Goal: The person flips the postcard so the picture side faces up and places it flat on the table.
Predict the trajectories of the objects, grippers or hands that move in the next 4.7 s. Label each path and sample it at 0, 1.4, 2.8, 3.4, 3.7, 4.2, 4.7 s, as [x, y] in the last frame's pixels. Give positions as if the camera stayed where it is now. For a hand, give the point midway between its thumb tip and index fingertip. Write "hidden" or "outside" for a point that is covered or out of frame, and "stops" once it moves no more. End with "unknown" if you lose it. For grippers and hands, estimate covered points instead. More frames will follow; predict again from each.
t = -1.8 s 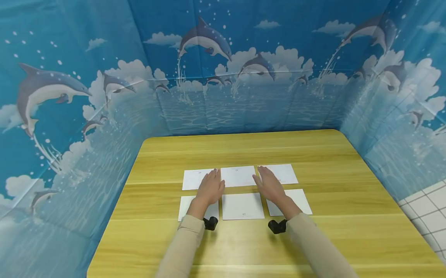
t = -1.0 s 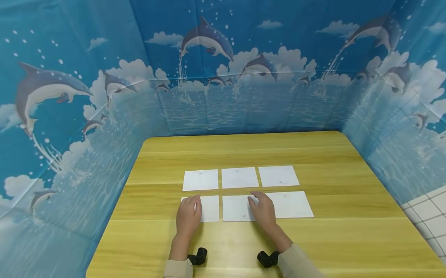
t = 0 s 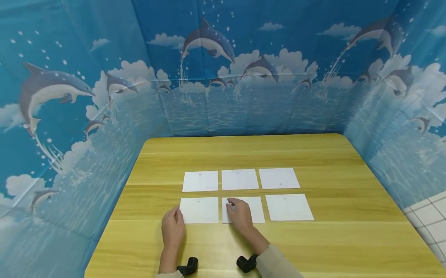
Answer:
left hand: [185, 208] [184, 210] [189, 208] [187, 208] [186, 210] [186, 213] [184, 220]
right hand: [234, 202] [223, 207] [224, 205] [224, 203] [223, 204] [222, 207] [223, 213]

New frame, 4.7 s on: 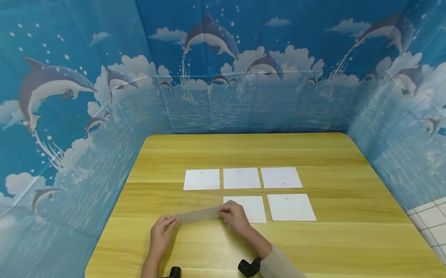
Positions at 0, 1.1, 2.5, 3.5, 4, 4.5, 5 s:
blue and white postcard with four large characters: [199, 215] [198, 228] [198, 224] [198, 212] stops
left hand: [185, 219] [183, 231] [188, 226] [192, 211] stops
right hand: [225, 213] [226, 226] [220, 223] [220, 211] [219, 213] stops

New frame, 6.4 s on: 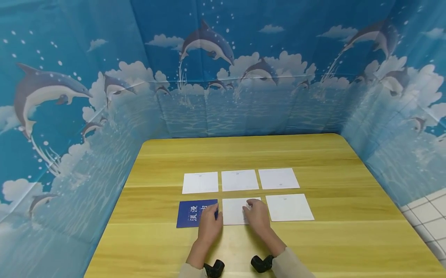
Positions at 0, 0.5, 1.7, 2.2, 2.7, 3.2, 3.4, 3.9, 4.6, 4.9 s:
blue and white postcard with two large characters: [243, 211] [243, 211] [243, 212] [243, 210] [243, 210] [244, 210] [244, 211] [244, 215] [244, 225] [244, 227]
left hand: [226, 208] [231, 210] [233, 211] [232, 208] [234, 210] [232, 212] [232, 213] [231, 216] [232, 226] [233, 231]
right hand: [251, 205] [266, 206] [267, 207] [268, 207] [268, 206] [269, 205] [269, 207] [271, 212] [272, 225] [273, 227]

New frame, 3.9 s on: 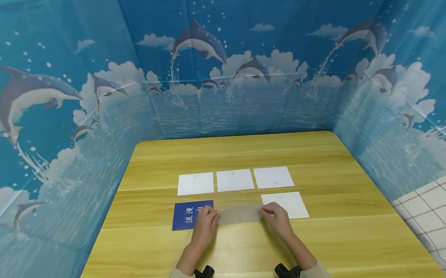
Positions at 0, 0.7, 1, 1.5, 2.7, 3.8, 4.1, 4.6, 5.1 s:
blue and white postcard with two large characters: [240, 215] [239, 224] [239, 227] [240, 231] [241, 235] [239, 212] stops
left hand: [226, 216] [228, 226] [228, 230] [227, 236] [229, 238] [231, 215] stops
right hand: [266, 210] [267, 223] [268, 226] [269, 232] [267, 234] [260, 213] stops

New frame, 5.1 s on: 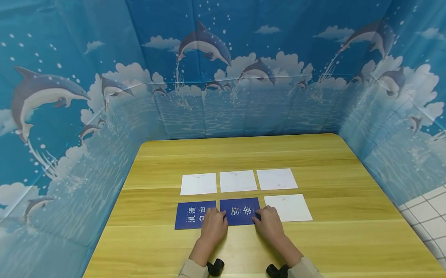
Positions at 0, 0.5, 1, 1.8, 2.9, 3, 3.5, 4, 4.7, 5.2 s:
left hand: [232, 215] [231, 217] [231, 217] [246, 205] [276, 208] [277, 208] [277, 210] [278, 215] [281, 208] [280, 212]
right hand: [261, 216] [261, 216] [261, 216] [278, 208] [314, 203] stops

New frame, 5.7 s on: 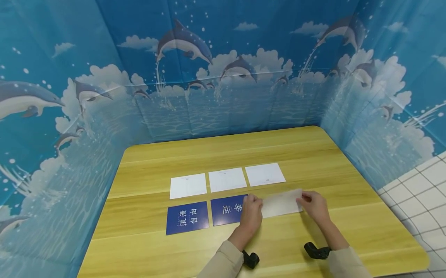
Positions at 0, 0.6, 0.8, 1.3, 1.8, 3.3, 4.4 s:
blue and white postcard with lines of text: [282, 204] [285, 207] [286, 208] [287, 210] [288, 215] [285, 217] [276, 203]
left hand: [270, 203] [272, 209] [273, 214] [275, 216] [276, 219] [272, 222] [269, 210]
right hand: [307, 197] [312, 201] [313, 203] [314, 205] [313, 209] [310, 217] [299, 204]

